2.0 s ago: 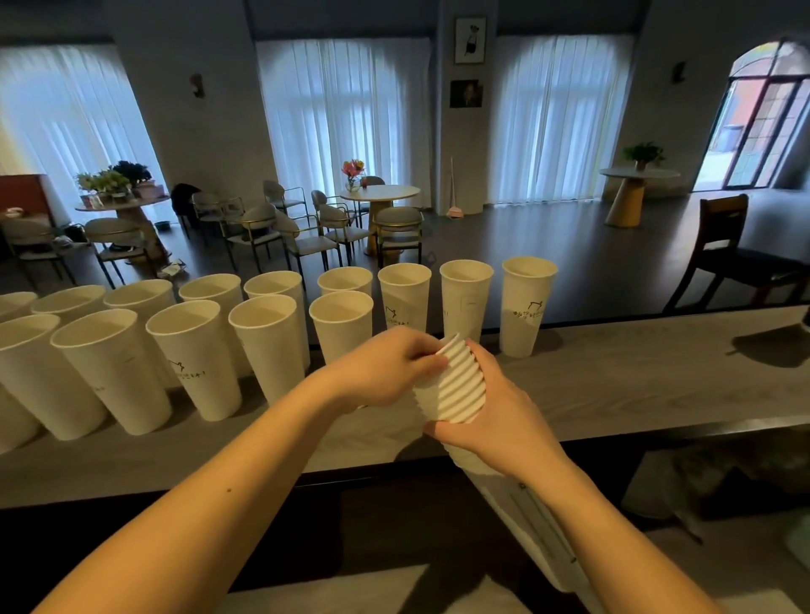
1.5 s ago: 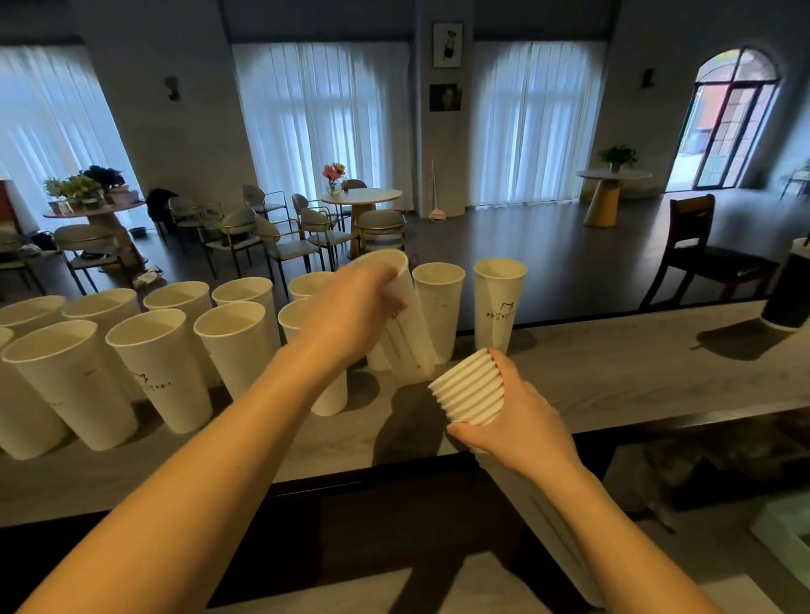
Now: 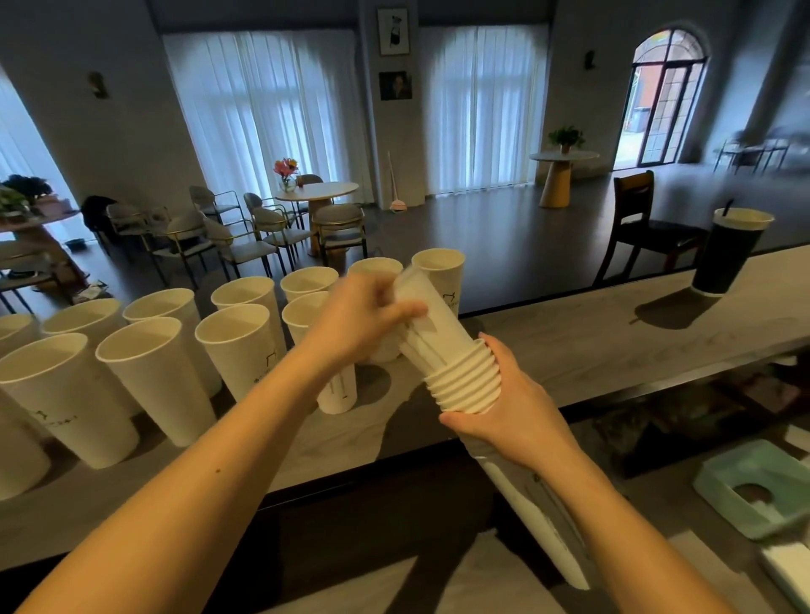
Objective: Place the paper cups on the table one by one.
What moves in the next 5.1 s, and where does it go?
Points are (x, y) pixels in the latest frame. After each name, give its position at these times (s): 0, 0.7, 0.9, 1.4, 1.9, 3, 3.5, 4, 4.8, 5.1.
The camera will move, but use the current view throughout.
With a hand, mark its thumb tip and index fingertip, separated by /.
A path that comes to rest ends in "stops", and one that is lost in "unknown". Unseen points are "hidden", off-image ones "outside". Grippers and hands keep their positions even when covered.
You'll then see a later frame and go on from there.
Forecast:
stack of white paper cups: (509, 462) (516, 452) (515, 442) (546, 453) (561, 461) (169, 595) outside outside outside outside
white paper cup: (428, 323) (395, 344) stops
white paper cup: hidden hidden hidden (481, 303) (470, 332) (309, 391) hidden hidden hidden hidden
left hand: (429, 310)/(416, 314) (422, 322)/(406, 296) (470, 312)/(464, 305) (482, 283)/(456, 283) (485, 315)/(480, 293) (94, 467)/(119, 474) outside outside outside outside
right hand: (437, 420)/(477, 330) (449, 404)/(494, 328) (450, 397)/(489, 324) (483, 404)/(528, 327) (494, 404)/(545, 332) (73, 532)/(142, 416) outside outside outside outside

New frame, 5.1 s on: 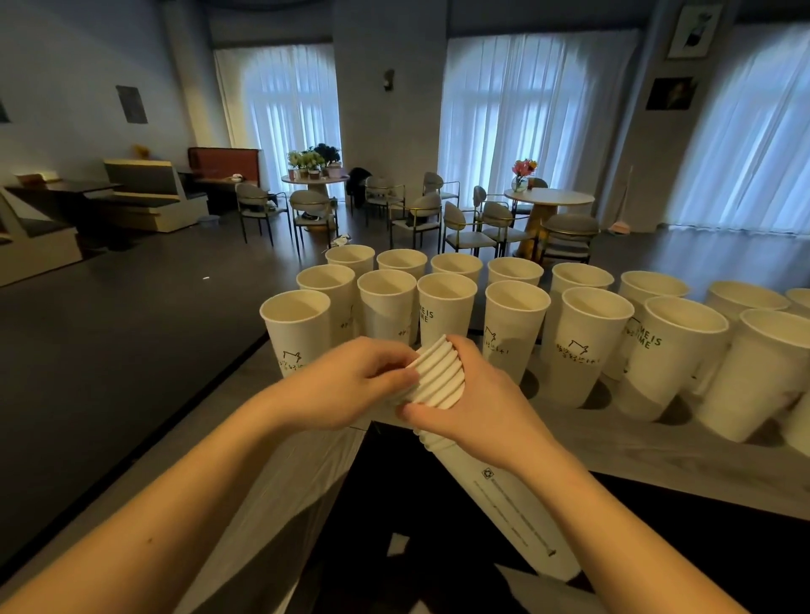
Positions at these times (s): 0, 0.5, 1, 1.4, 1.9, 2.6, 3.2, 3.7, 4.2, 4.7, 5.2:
stack of white paper cups: (487, 462) (519, 463) (528, 463) (526, 462) (542, 458) (579, 472) (590, 470) (650, 493) (689, 498) (720, 505) (802, 534)
white paper cup: (423, 358) (377, 322) (368, 363) (359, 360) stops
white paper cup: hidden hidden hidden hidden (474, 347) (441, 365) stops
white paper cup: hidden hidden hidden hidden hidden hidden (539, 362) (557, 324) (517, 381) (514, 375) (514, 375)
left hand: (419, 369)/(427, 383) (378, 303)/(379, 278) (374, 346)/(388, 322) (412, 326)/(412, 297) (487, 361)/(481, 361) (467, 355)/(463, 334) (559, 360)/(554, 388) (588, 297)/(558, 295) (560, 368)/(546, 348) (648, 348)/(630, 328) (730, 417)/(736, 419)
right hand: (398, 408)/(428, 350) (433, 398)/(469, 331) (441, 400)/(477, 333) (436, 401)/(480, 330) (456, 406)/(484, 347) (494, 405)/(535, 352) (503, 403)/(532, 353) (570, 429)/(588, 361) (606, 430)/(635, 364) (625, 437)/(656, 372) (689, 467)/(699, 385)

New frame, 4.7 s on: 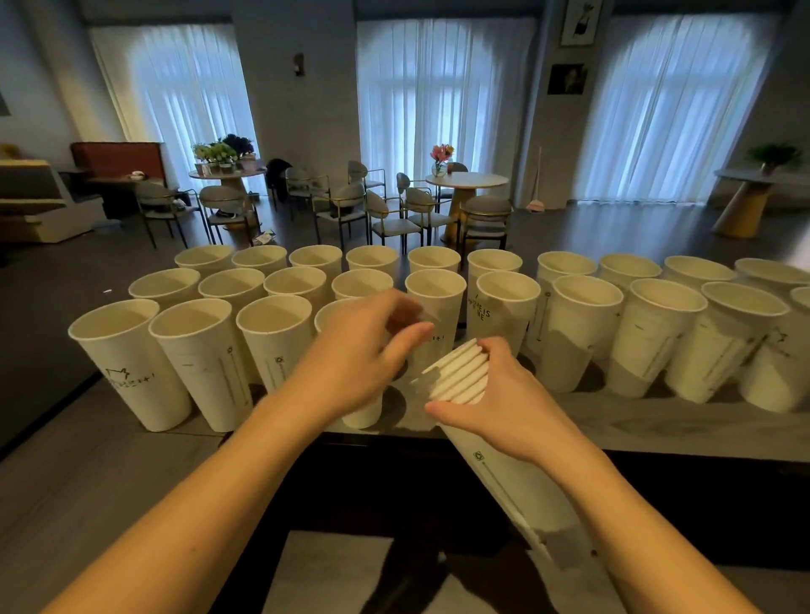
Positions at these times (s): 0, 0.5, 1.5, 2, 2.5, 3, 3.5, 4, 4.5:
stack of white paper cups: (500, 453) (552, 466) (600, 456) (653, 475) (690, 480) (711, 479) (752, 479) (774, 493) (770, 489)
white paper cup: hidden (481, 359) (430, 358) stops
white paper cup: hidden hidden hidden (575, 356) (527, 376) (511, 361) stops
white paper cup: hidden hidden hidden hidden hidden hidden (704, 381) (701, 354) (612, 382)
left hand: (429, 324)/(425, 306) (499, 376)/(503, 377) (563, 342)/(550, 317) (592, 354)/(597, 351) (567, 358)/(557, 342) (641, 325)/(627, 273) (727, 397)/(743, 405) (703, 333)/(688, 321) (638, 370)/(630, 337)
right hand: (423, 407)/(462, 343) (466, 425)/(489, 350) (522, 412)/(549, 335) (575, 425)/(581, 351) (612, 433)/(633, 356) (634, 422)/(656, 368) (661, 424)/(678, 358) (683, 440)/(711, 384) (682, 424)/(721, 374)

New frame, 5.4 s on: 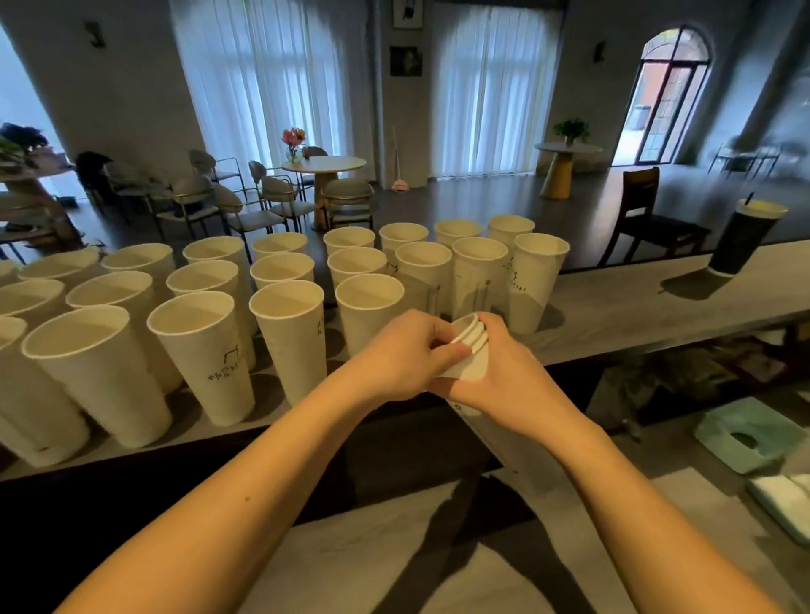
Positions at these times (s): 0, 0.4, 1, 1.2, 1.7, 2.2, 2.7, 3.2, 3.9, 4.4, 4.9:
stack of white paper cups: (496, 411) (571, 403) (575, 375) (577, 368) (601, 362) (616, 325) (581, 307) (581, 307) (579, 304) (569, 300) (569, 297)
white paper cup: (534, 282) (534, 282) (534, 282) (534, 282) (534, 282) (534, 282) (534, 282) (537, 271) (534, 267) (548, 246) (548, 246)
white paper cup: (456, 335) (524, 317) (464, 322) (473, 324) (473, 293) stops
white paper cup: hidden hidden hidden hidden (555, 300) (525, 306) (505, 315) (506, 320) (506, 320) (509, 315) (507, 313)
left hand: (472, 344)/(476, 358) (520, 315)/(520, 316) (479, 303)/(469, 284) (491, 291)/(474, 263) (581, 316)/(578, 317) (553, 294)/(549, 271) (526, 307)/(521, 279) (562, 249)/(555, 233) (542, 255)/(539, 247) (542, 312)/(533, 278) (533, 305)/(528, 275)
right hand: (424, 384)/(459, 319) (505, 384)/(513, 319) (519, 351)/(532, 296) (521, 338)/(535, 283) (540, 342)/(546, 279) (581, 288)/(619, 252) (559, 297)/(602, 257) (559, 313)/(601, 264) (556, 312)/(598, 261) (545, 308)/(586, 256) (544, 304)/(597, 243)

